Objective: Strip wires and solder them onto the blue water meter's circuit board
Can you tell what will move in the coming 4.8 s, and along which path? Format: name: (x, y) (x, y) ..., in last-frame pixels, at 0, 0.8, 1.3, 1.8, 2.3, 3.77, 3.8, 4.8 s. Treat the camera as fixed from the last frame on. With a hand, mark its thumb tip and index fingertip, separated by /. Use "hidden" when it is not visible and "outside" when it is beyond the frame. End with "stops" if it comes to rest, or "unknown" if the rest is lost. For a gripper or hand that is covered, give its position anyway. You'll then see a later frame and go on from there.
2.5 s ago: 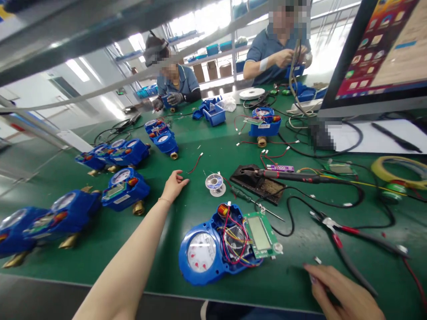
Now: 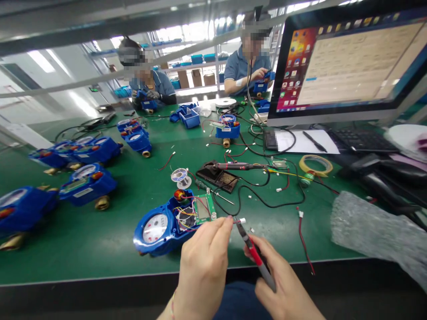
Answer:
red-handled wire cutters: (254, 252) (254, 251) (233, 239) (225, 237) (226, 238) (236, 220) (233, 218) (197, 240)
red and black wire lead: (230, 222) (215, 220) (201, 220) (197, 222) (198, 222) (153, 220) (152, 219) (183, 219)
left hand: (224, 231)/(234, 220) (221, 220)/(215, 223) (203, 217)/(204, 223) (198, 222)/(205, 225) (199, 223)/(206, 228) (132, 214)/(152, 233) (133, 215)/(153, 234) (187, 219)/(187, 244)
right hand: (262, 285)/(242, 242) (263, 276)/(243, 240) (245, 259)/(230, 228) (238, 253)/(222, 226) (237, 252)/(225, 239) (215, 251)/(224, 237) (214, 252)/(221, 238) (212, 284)/(193, 261)

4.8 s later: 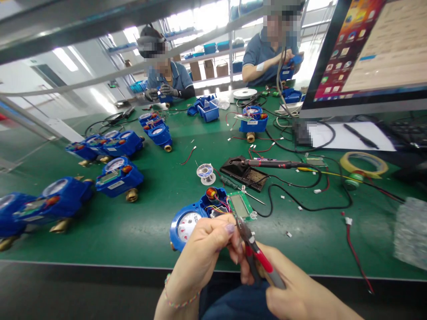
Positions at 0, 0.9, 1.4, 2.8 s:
red-handled wire cutters: (256, 251) (261, 243) (250, 250) (320, 219)
red and black wire lead: (230, 222) (221, 212) (222, 225) hidden
black and red soldering iron: (272, 164) (272, 164) (272, 164) (282, 165)
left hand: (235, 223)/(238, 251) (217, 209)/(228, 221) (209, 218)/(223, 244) unknown
right hand: (277, 302)/(244, 270) (275, 288)/(261, 271) (253, 291)/(245, 274) (257, 166)/(259, 165)

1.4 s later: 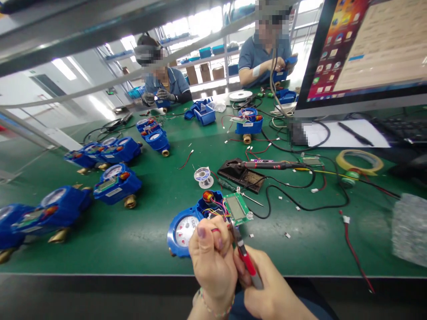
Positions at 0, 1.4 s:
red-handled wire cutters: (245, 254) (315, 219)
black and red soldering iron: (267, 164) (279, 166)
right hand: (250, 295)/(242, 278) (253, 168)/(254, 167)

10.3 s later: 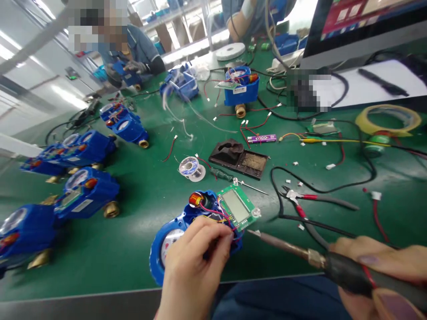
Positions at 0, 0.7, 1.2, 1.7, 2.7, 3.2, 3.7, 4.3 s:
red and black wire lead: (229, 229) (231, 228) (224, 225) (142, 266) (215, 241) (185, 241) (148, 240) (206, 237)
black and red soldering iron: hidden hidden hidden (295, 222) outside outside (352, 183) (349, 152)
open blue water meter with circuit board: (197, 236) (197, 236) (197, 236) (197, 236) (222, 224) stops
left hand: (226, 235)/(232, 240) (228, 228)/(228, 240) (220, 231)/(220, 239) (88, 261)/(105, 253) (197, 256)/(195, 269) unknown

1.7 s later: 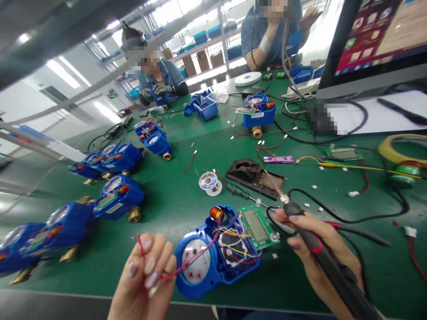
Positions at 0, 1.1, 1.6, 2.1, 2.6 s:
red and black wire lead: (177, 269) (236, 257) (209, 252) (180, 246) (227, 252)
black and red soldering iron: (317, 247) outside outside (375, 214) (369, 184)
open blue water meter with circuit board: (217, 253) (243, 241) stops
left hand: (143, 256)/(147, 252) (219, 269)/(216, 283) unknown
right hand: (288, 239)/(292, 222) outside outside/(422, 167) (343, 201)/(348, 185) (377, 181)/(361, 170)

